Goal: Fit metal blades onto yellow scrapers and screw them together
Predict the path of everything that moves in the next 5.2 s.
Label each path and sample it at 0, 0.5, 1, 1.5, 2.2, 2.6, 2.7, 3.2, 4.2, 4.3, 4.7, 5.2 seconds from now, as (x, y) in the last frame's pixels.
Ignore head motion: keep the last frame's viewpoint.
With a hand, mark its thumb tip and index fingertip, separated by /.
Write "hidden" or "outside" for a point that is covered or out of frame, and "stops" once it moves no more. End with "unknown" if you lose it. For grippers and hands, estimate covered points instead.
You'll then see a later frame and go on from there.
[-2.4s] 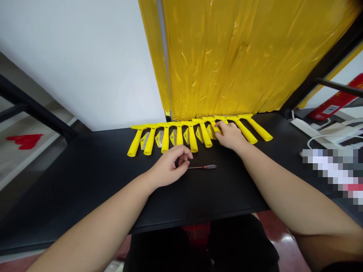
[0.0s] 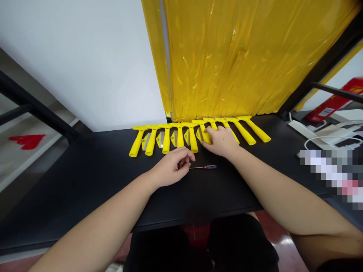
yellow scraper handle: (205, 133) (210, 129) (175, 144) (171, 145) stops
yellow clamp plate: (210, 133) (210, 133) (210, 133) (210, 132) (209, 153) (210, 153) (210, 153) stops
metal scraper blade: hidden hidden hidden hidden (213, 133) (213, 133) (213, 133) (213, 133) (215, 160) stops
left hand: (188, 164)/(193, 163) (188, 163)/(192, 162) (179, 139)/(180, 143) (177, 139)/(176, 144) stops
right hand: (202, 142)/(205, 134) (213, 131)/(216, 127) (195, 156)/(194, 151) (212, 139)/(209, 137) (216, 148)/(210, 151) (218, 146)/(211, 147) (218, 149)/(210, 149) (219, 147)/(214, 140) (214, 148)/(210, 147) (212, 142)/(208, 139) (206, 136)/(204, 134) (208, 136)/(203, 134)

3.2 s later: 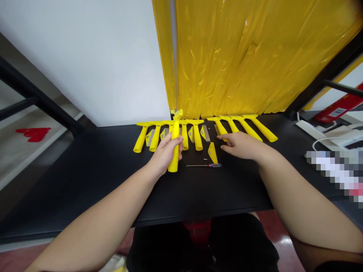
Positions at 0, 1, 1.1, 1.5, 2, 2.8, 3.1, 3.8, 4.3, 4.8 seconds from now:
yellow scraper handle: (175, 143) (176, 143) (176, 143) (176, 143) (176, 142) (176, 142) (184, 149) (184, 153) stops
yellow clamp plate: (213, 153) (213, 153) (213, 153) (213, 153) (213, 153) (213, 153) (213, 156) (218, 163) (220, 168) (220, 168)
metal scraper blade: (217, 131) (220, 158) (221, 159) (221, 159) (221, 159) (221, 159) (221, 159) (220, 156) (218, 153) (216, 151)
left hand: (183, 137)/(181, 142) (184, 138)/(181, 143) (183, 138)/(181, 143) (183, 138)/(182, 143) (183, 138)/(181, 142) (183, 138)/(181, 142) (192, 148)/(189, 153) (193, 150)/(190, 156) (192, 145)/(193, 149) (195, 154)/(191, 151)
right hand: (223, 146)/(218, 138) (218, 145)/(214, 144) (217, 140)/(212, 137) (210, 134)/(208, 131) (212, 134)/(207, 131) (216, 137)/(214, 141) (212, 149)/(210, 152) (216, 160)/(215, 162) (212, 164)/(210, 166) (216, 158)/(213, 151)

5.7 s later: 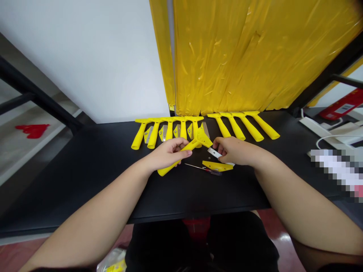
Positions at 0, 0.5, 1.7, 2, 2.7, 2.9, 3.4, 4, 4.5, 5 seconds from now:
yellow clamp plate: (218, 166) (218, 166) (218, 166) (218, 166) (218, 166) (218, 166) (218, 166) (215, 163) (215, 153) (213, 151)
metal scraper blade: (215, 153) (218, 142) (211, 132) (210, 135) (206, 140) (207, 141) (205, 145) (201, 145) (199, 142) (199, 141)
left hand: (194, 153)/(189, 151) (190, 155)/(188, 150) (189, 154)/(188, 148) (189, 152)/(187, 147) (190, 154)/(189, 148) (190, 155)/(190, 149) (186, 157)/(204, 143) (184, 156)/(200, 143) (183, 154)/(197, 141) (182, 153)/(197, 140)
right hand: (223, 160)/(214, 151) (213, 142)/(214, 140) (213, 136)/(211, 135) (209, 142)/(214, 135) (202, 148)/(207, 142) (202, 147)/(205, 145) (198, 152)/(205, 149) (224, 171)/(219, 163) (219, 156)/(221, 156) (219, 149)/(216, 148)

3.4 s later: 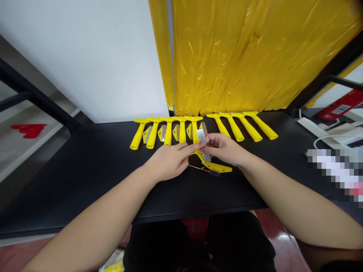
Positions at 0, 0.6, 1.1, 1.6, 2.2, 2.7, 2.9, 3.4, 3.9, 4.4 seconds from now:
yellow clamp plate: (217, 168) (214, 163) (213, 153) (212, 151) (208, 146) (200, 150) stops
metal scraper blade: (204, 145) (199, 145) (198, 142) (197, 141) (200, 147) (205, 154) (206, 154) (206, 153) (204, 149) (206, 149)
left hand: (185, 157)/(203, 143) (182, 156)/(199, 143) (181, 154)/(196, 141) (181, 153)/(195, 140) (182, 157)/(198, 147) (184, 158)/(194, 144) (185, 159)/(195, 145) (185, 159)/(195, 148) (185, 158)/(196, 150) (187, 157)/(200, 152)
right hand: (197, 152)/(204, 149) (222, 171)/(218, 163) (217, 156)/(219, 156) (217, 149)/(215, 148) (206, 143)/(208, 132) (197, 148)/(204, 136) (195, 148)/(204, 139) (195, 147)/(204, 142) (202, 142)/(206, 137) (197, 150)/(201, 148)

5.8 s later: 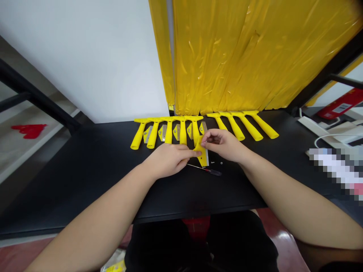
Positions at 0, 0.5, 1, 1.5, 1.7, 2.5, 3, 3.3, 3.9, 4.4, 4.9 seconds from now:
yellow scraper handle: (184, 157) (186, 158) (186, 160) (185, 159) (184, 158) (183, 153) (184, 153) (184, 153) (186, 151) (185, 151) (178, 150)
yellow clamp plate: (202, 152) (204, 153) (205, 155) (204, 154) (202, 152) (200, 146) (200, 145) (201, 145) (202, 145) (202, 145) (195, 133)
metal scraper blade: (207, 153) (208, 153) (210, 155) (208, 154) (206, 152) (204, 144) (203, 140) (204, 140) (206, 142) (206, 143) (198, 129)
small metal nut: (221, 163) (221, 163) (221, 163) (221, 163) (222, 163) (206, 151) (201, 152) hidden hidden hidden hidden
left hand: (188, 157)/(200, 155) (189, 159)/(201, 157) (190, 160)/(203, 159) (188, 160)/(201, 158) (187, 159)/(200, 155) (186, 155)/(199, 150) (187, 154)/(197, 148) (187, 154)/(199, 147) (188, 155)/(201, 148) (187, 156)/(204, 153) (187, 148)/(194, 137)
right hand: (199, 146)/(204, 144) (200, 147)/(208, 136) (202, 149)/(208, 139) (210, 144)/(214, 141) (224, 164)/(223, 159) (205, 152)/(208, 152) (198, 155)/(202, 152) (200, 155)/(208, 143) (201, 154)/(200, 144) (201, 153)/(199, 146) (214, 163)/(209, 161)

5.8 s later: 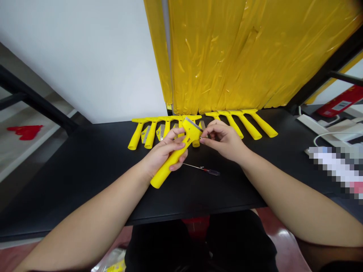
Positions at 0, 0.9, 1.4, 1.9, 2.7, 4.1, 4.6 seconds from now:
metal scraper blade: (194, 125) (197, 133) (197, 134) (192, 129) (183, 123) stops
small red-handled screwdriver: (202, 169) (202, 169) (202, 169) (202, 169) (204, 134) stops
left hand: (185, 145)/(184, 133) (185, 150)/(184, 137) (190, 154)/(184, 139) (188, 148)/(179, 135) (184, 141)/(173, 134) stops
right hand: (199, 141)/(202, 139) (202, 149)/(205, 136) (200, 152)/(204, 140) (202, 153)/(209, 138) (210, 145)/(217, 144) (209, 128)/(212, 137) (207, 128)/(209, 140)

